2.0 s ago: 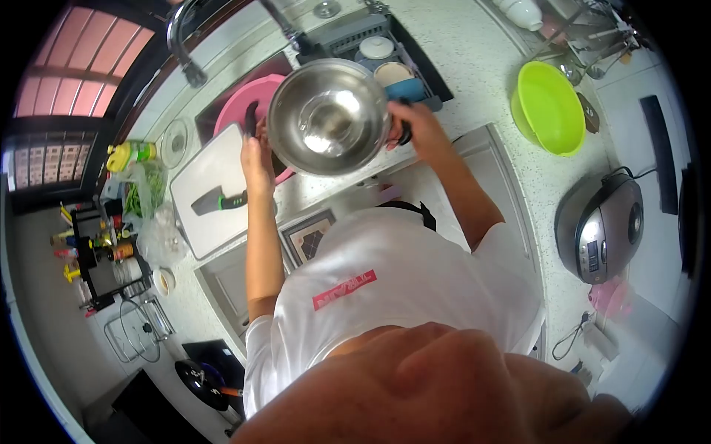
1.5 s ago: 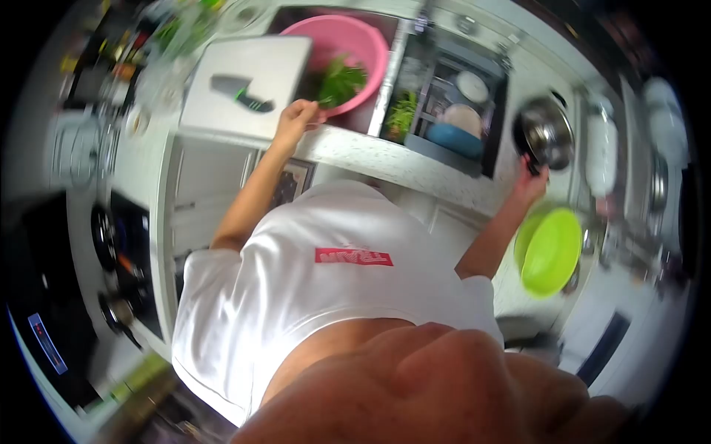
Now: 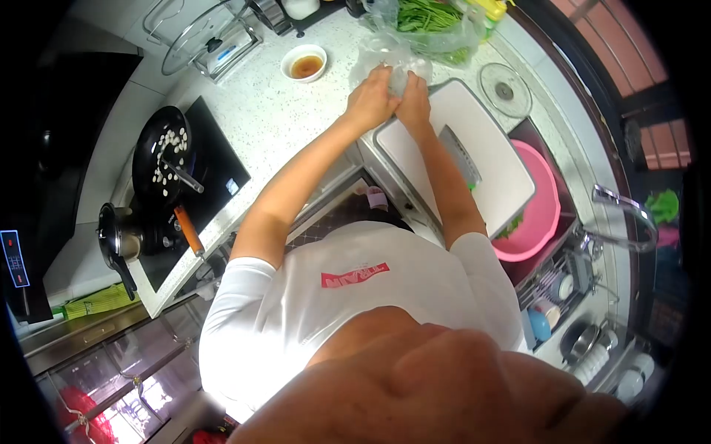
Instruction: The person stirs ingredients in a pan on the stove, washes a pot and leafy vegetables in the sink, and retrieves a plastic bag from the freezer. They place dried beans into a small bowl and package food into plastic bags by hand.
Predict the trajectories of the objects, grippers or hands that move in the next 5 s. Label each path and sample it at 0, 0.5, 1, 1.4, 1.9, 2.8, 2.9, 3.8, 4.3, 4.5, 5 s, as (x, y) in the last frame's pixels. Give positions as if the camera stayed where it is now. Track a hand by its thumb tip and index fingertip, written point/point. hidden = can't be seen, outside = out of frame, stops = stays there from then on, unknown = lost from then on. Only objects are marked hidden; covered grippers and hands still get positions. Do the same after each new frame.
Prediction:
thin plastic bag of garlic cloves: (384, 62) (381, 48) (379, 9) (369, 46) (348, 54) (263, 364) (258, 410) outside (229, 442) outside (197, 443)
left hand: (398, 95)/(389, 68) (341, 14)/(342, 21) outside outside (271, 15)/(301, 16) (272, 383)/(257, 383) (284, 386)/(268, 404) outside outside outside outside
right hand: (395, 93)/(409, 69) (409, 32)/(407, 28) outside outside (382, 9)/(379, 16) (239, 388)/(239, 386) (241, 425)/(242, 424) outside/(232, 443) outside/(240, 443) outside outside

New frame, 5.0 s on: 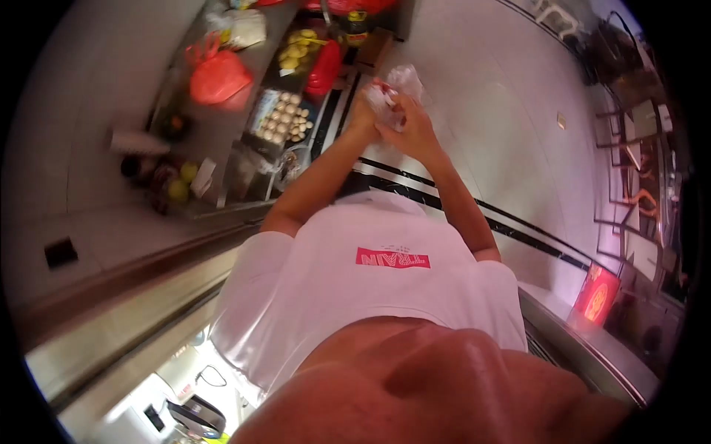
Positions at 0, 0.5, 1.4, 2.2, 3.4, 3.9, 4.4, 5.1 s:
thin plastic bag of garlic cloves: (399, 92) (489, 39) outside outside outside outside hidden hidden
left hand: (375, 85)/(383, 86) (498, 25)/(493, 29) outside outside outside outside outside outside
right hand: (380, 121)/(391, 101) (505, 29)/(510, 27) outside outside outside outside outside outside

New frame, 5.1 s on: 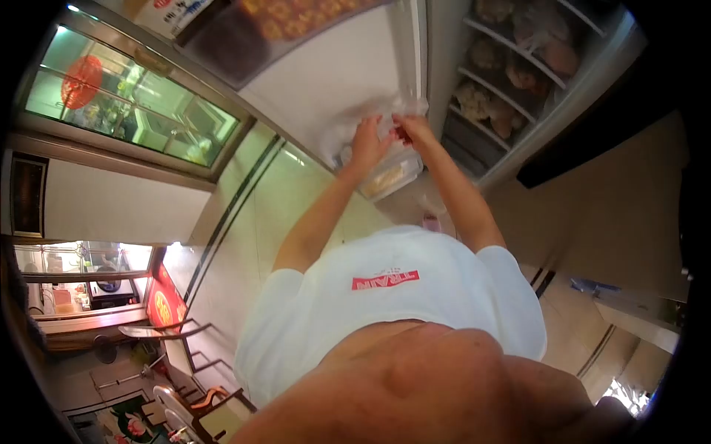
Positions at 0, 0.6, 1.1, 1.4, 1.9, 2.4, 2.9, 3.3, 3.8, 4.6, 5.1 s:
clear zip bag of dried beans: (378, 131) (405, 152) (409, 170) (395, 168) (397, 171) (387, 157) (395, 159) (400, 148) (403, 148) (405, 155) (397, 157)
left hand: (392, 133)/(380, 117) (403, 144)/(396, 124) (423, 156)/(417, 148) (407, 165)/(399, 157) (397, 153)/(393, 153) (368, 129)/(366, 128) (383, 153)/(380, 154) (393, 146)/(388, 145) (401, 137)/(396, 138) (405, 141)/(401, 140) (401, 129)/(395, 130)
right hand: (394, 117)/(395, 125) (419, 150)/(416, 155) (410, 152)/(410, 155) (406, 156)/(409, 170) (404, 157)/(404, 168) (404, 178)/(404, 186) (390, 183)/(391, 177) (370, 143)/(374, 145) (359, 137)/(361, 143) (364, 130)/(363, 137) (390, 119)/(387, 125)

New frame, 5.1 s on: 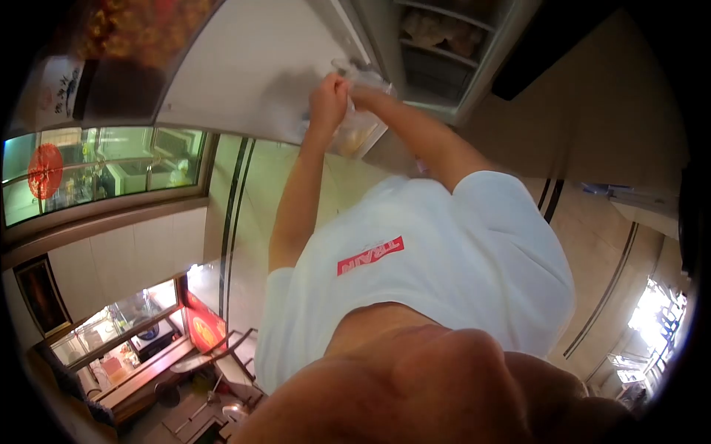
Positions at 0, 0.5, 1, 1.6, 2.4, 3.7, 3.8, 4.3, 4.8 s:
clear zip bag of dried beans: (358, 109) (357, 106) (350, 106) (356, 100) (317, 100) (324, 106) stops
left hand: (347, 80)/(342, 83) (347, 78)/(342, 80) (345, 75)/(339, 76) (343, 111)/(335, 95) (299, 87)/(299, 85) (303, 90)/(302, 86) (305, 90)/(303, 86) (300, 92)/(300, 91) (306, 91)/(305, 90)
right hand: (337, 74)/(336, 81) (349, 79)/(349, 86) (344, 96)/(343, 99) (419, 70)/(424, 91) (308, 77)/(304, 70) (316, 80)/(313, 77) (316, 80)/(316, 78) (319, 80)/(317, 75) (314, 86)/(314, 82)

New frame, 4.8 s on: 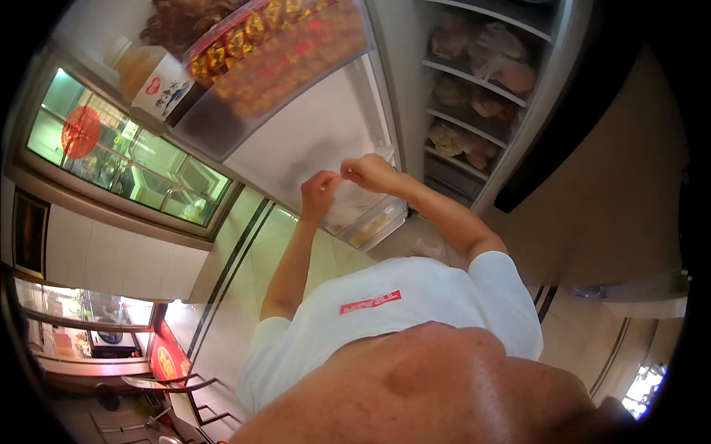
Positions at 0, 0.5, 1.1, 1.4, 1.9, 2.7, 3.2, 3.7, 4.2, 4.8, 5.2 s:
clear zip bag of dried beans: (353, 196) (355, 197) (359, 199) (360, 197) (360, 196) (360, 186) (364, 183) (366, 176) (368, 175) (367, 187) (361, 195)
left hand: (338, 179)/(337, 177) (338, 179)/(340, 177) (342, 177)/(342, 176) (342, 175)/(340, 175) (345, 173)/(344, 172) (346, 172)/(342, 171) (355, 169)/(351, 169) (355, 170)/(345, 169) (366, 157)/(359, 156) (367, 157)/(363, 159) (368, 163)/(363, 166)
right hand: (346, 177)/(346, 174) (351, 178)/(352, 174) (355, 175)/(357, 173) (358, 174)/(359, 171) (355, 171)/(355, 168) (375, 161)/(374, 159) (370, 162)/(369, 160) (384, 152)/(379, 153) (377, 150)/(375, 152) (376, 155)/(373, 155) (375, 164)/(372, 164)

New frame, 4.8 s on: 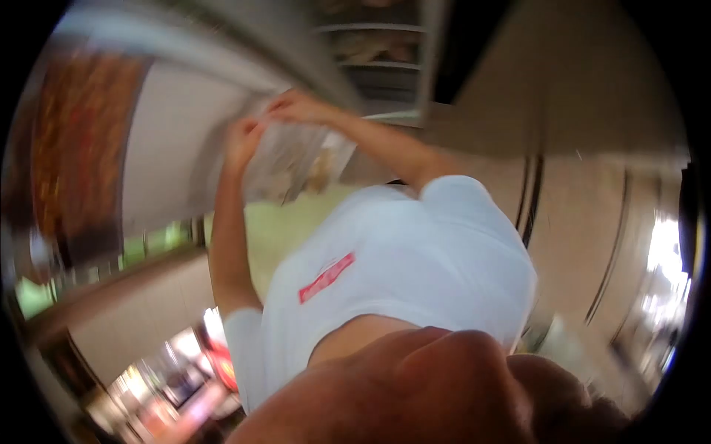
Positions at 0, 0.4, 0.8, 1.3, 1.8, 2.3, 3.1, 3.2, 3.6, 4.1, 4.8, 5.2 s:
freezer door with clear bins: (178, 139) (178, 139) (178, 139) (178, 139) (178, 139) (178, 139) (178, 139) (178, 139) (178, 139) (178, 139) (218, 185) (247, 194)
clear zip bag of dried beans: (280, 153) (276, 165) (277, 165) (276, 147) (271, 140) (272, 146) (274, 145) (271, 145) (268, 148) (267, 141) (274, 145) (312, 144)
left hand: (263, 125)/(261, 128) (268, 129)/(264, 135) (262, 140)/(264, 145) (262, 138)/(258, 139) (255, 150)/(249, 150) (260, 145)/(253, 151) (265, 129)/(259, 133) (259, 136)/(255, 140) (250, 150)/(245, 149) (234, 147)/(223, 140) (171, 222)/(157, 206) (208, 225)/(186, 227)
right hand: (271, 117)/(270, 117) (273, 129)/(272, 129) (274, 128)/(272, 128) (266, 124)/(268, 126) (269, 112)/(270, 114) (270, 117)/(271, 120) (267, 119)/(268, 121) (266, 117)/(267, 119) (264, 119)/(266, 120) (270, 102)/(276, 108) (278, 148)/(282, 143) (365, 190)/(365, 194)

